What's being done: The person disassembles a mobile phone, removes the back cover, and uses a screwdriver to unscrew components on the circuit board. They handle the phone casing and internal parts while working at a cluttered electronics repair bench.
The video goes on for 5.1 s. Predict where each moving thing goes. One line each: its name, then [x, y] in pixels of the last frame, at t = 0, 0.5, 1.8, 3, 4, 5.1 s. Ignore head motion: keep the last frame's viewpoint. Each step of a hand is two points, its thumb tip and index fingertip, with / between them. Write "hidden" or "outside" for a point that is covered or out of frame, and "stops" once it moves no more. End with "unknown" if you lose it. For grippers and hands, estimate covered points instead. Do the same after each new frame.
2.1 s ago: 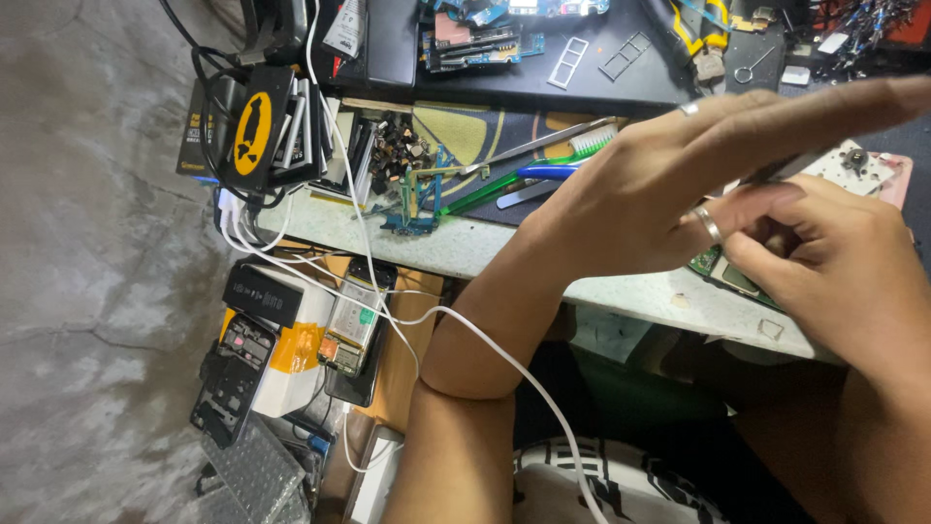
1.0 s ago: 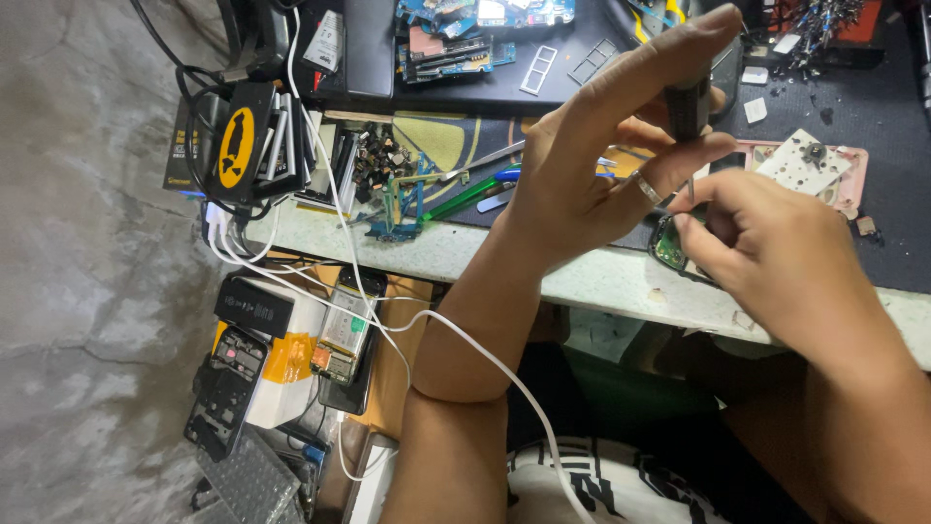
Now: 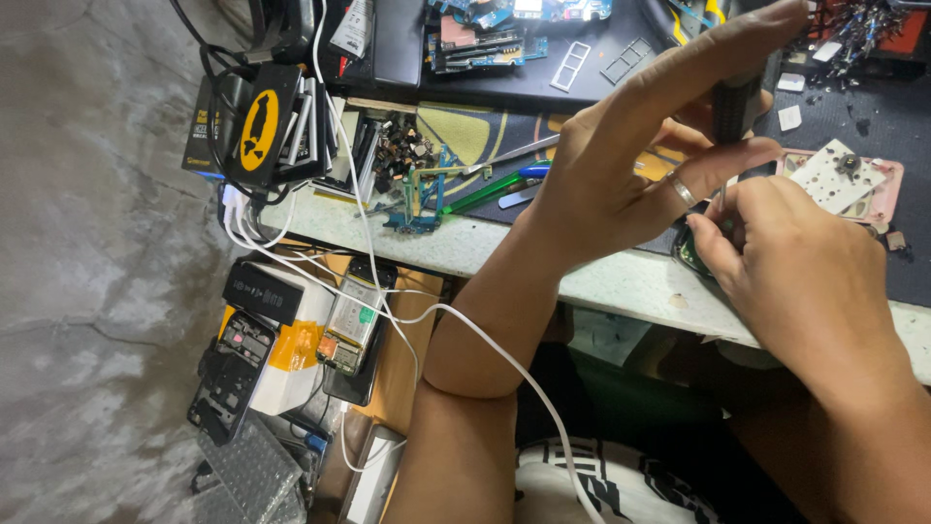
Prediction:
green keypad board with screen: [695, 255] [703, 255] [734, 268] [743, 269] [753, 271] [783, 278]
black phone body with main circuit board: [681, 252] [685, 252] [692, 252] [695, 252] [700, 255] [774, 300]
right hand: [690, 227]/[734, 222] [703, 236]/[735, 225] [710, 231]/[733, 212] [714, 232]/[737, 204] [717, 226]/[746, 215] [764, 212]/[776, 204]

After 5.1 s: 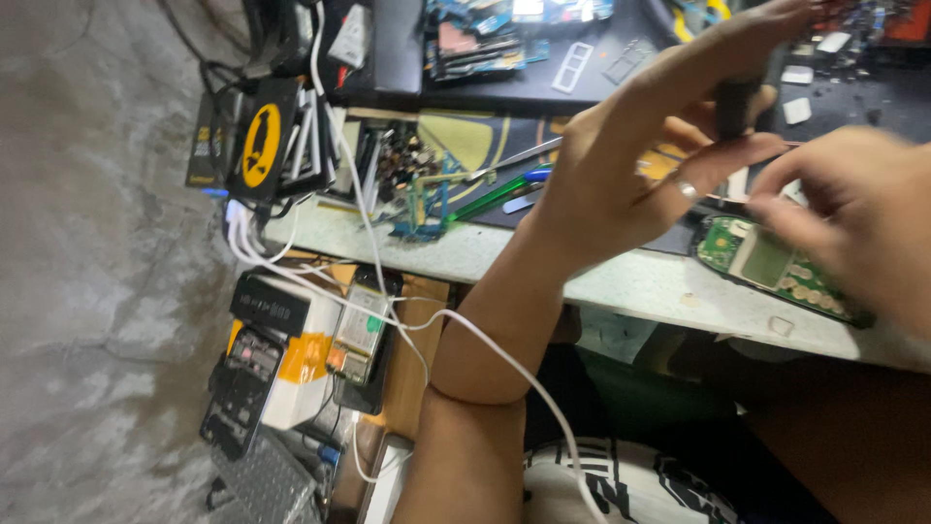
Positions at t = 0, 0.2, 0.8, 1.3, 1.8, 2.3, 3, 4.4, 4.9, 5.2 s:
dark precision screwdriver: [736, 108] [722, 113] [752, 114] [755, 117] [725, 121] [762, 218] hidden hidden hidden hidden
green keypad board with screen: [780, 269] [780, 269] [780, 269] [780, 269] [780, 269] [766, 265] [784, 270] [852, 280] stops
left hand: [762, 155]/[746, 45] [742, 152]/[728, 40] [780, 161]/[764, 35] [780, 166]/[769, 45] [759, 171]/[770, 40] [759, 234]/[795, 164] [747, 239]/[847, 184] [787, 230]/[884, 172] [767, 223]/[848, 159] [771, 212]/[855, 151]
right hand: [766, 208]/[778, 200] [864, 156]/[869, 159] outside outside [838, 263]/[873, 236] [736, 266]/[763, 229] [741, 268]/[768, 229] unknown

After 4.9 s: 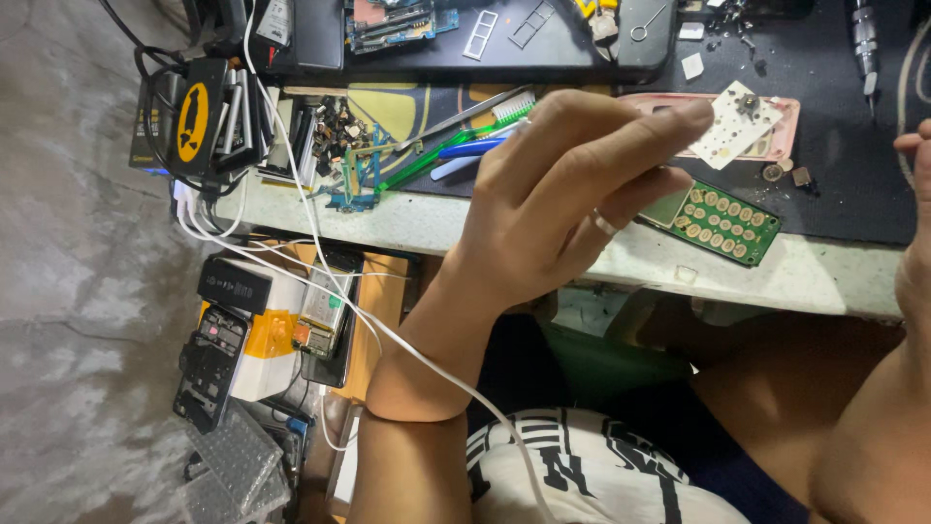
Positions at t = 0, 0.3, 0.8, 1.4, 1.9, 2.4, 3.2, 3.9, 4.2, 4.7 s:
dark precision screwdriver: hidden hidden hidden hidden [672, 131] hidden hidden [697, 152] [692, 146] [683, 136]
left hand: [641, 179]/[677, 109] [645, 168]/[685, 102] [659, 186]/[696, 115] [641, 171]/[668, 102] [646, 189]/[684, 132] [657, 188]/[703, 138] [659, 188]/[691, 129] [658, 178]/[700, 114] [652, 181]/[714, 129] [649, 195]/[710, 149]

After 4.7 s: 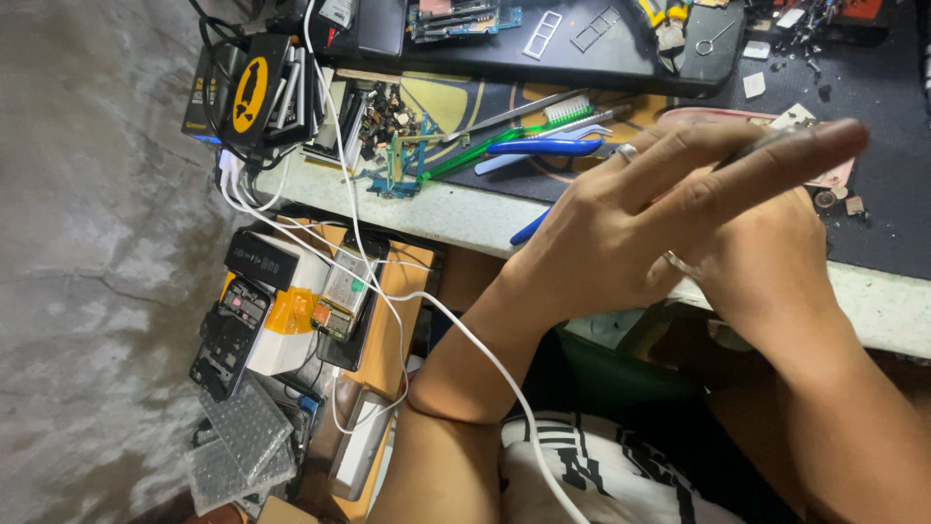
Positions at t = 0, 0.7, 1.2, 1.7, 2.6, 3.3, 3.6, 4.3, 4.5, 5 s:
dark precision screwdriver: [756, 146] [671, 146] [598, 197] [609, 260] [647, 261] stops
green keypad board with screen: hidden [691, 216] [671, 196] [670, 205] [680, 195] [676, 195] [677, 197] [683, 194] [679, 193] [747, 229]
left hand: [705, 202]/[793, 159] [669, 176]/[660, 127] [566, 214]/[564, 183] [592, 207]/[602, 190] [617, 222]/[608, 225] [612, 220]/[610, 220] [614, 220]/[611, 220] [625, 217]/[614, 216] [627, 217]/[614, 216] [636, 215]/[617, 216]
right hand: [666, 218]/[677, 194] [660, 224]/[675, 204] [656, 220]/[673, 202] [654, 224]/[672, 199] [666, 214]/[687, 203] [672, 220]/[674, 201] [662, 224]/[680, 199] [665, 216]/[681, 203] [671, 215]/[686, 201] [841, 61]/[864, 46]

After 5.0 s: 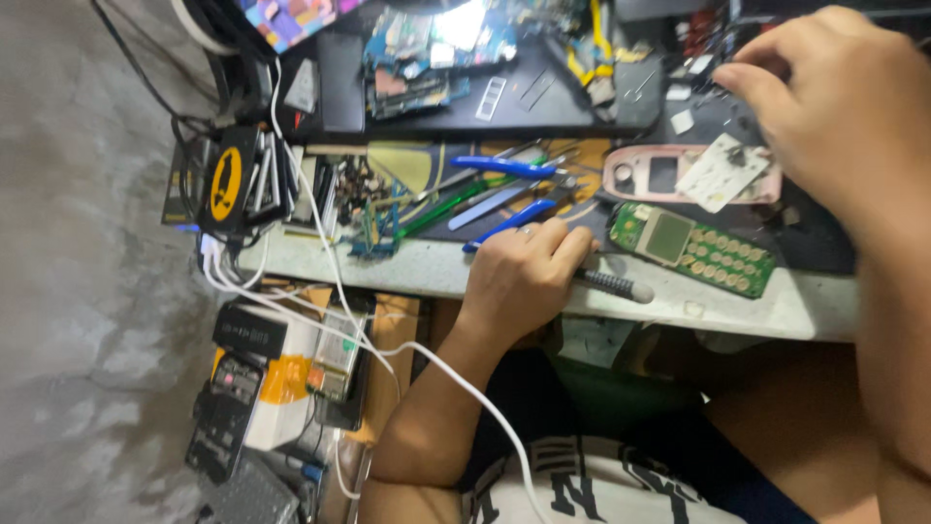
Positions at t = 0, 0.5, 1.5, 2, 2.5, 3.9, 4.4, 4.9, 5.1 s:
green keypad board with screen: [689, 249] [666, 241] [736, 208] [746, 214] [819, 165] [825, 172] [847, 162] [745, 206] [762, 198]
black phone body with main circuit board: [684, 269] [658, 260] [674, 251] [671, 247] [682, 249] [688, 256] stops
thin metal shield frame: hidden hidden hidden [753, 226] [821, 179] hidden hidden hidden hidden
left hand: [591, 247]/[575, 251] [575, 260]/[605, 215] [565, 257]/[599, 216] [568, 257]/[604, 216] [561, 254]/[602, 212] [561, 270]/[604, 219] stops
right hand: [739, 97]/[755, 83] [662, 270]/[683, 213] [755, 209]/[733, 187] [794, 173]/[724, 190] [876, 144]/[797, 154] [844, 166]/[843, 116] [855, 160]/[871, 112] [758, 210]/[762, 158] [774, 198]/[780, 148]

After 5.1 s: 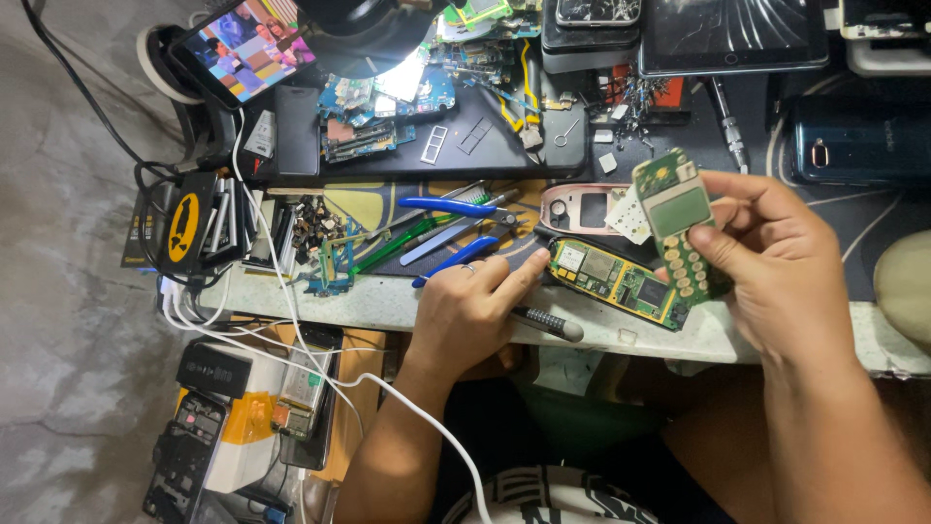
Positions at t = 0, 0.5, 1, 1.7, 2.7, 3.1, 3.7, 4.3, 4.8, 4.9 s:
green keypad board with screen: [681, 229] [726, 204] [790, 186] [628, 202] [625, 213] [625, 213] [624, 212] [617, 213] stops
thin metal shield frame: hidden hidden hidden [625, 134] [821, 227] [754, 252] hidden hidden [718, 278] [718, 278]
left hand: [513, 294]/[543, 252] [512, 294]/[544, 252] [512, 293]/[543, 250] [514, 290]/[541, 251] [512, 287]/[545, 246] [509, 291]/[546, 244] [514, 291]/[544, 247] [512, 290]/[543, 247] [531, 285]/[553, 232] [523, 279]/[554, 231]
right hand: [691, 228]/[693, 183] [740, 216]/[765, 145] [802, 183]/[824, 141] [654, 190]/[639, 162] [817, 266]/[802, 257] [782, 282]/[771, 271] [670, 255]/[683, 210] [674, 248]/[689, 205] [671, 204]/[650, 193] [660, 203]/[648, 192]

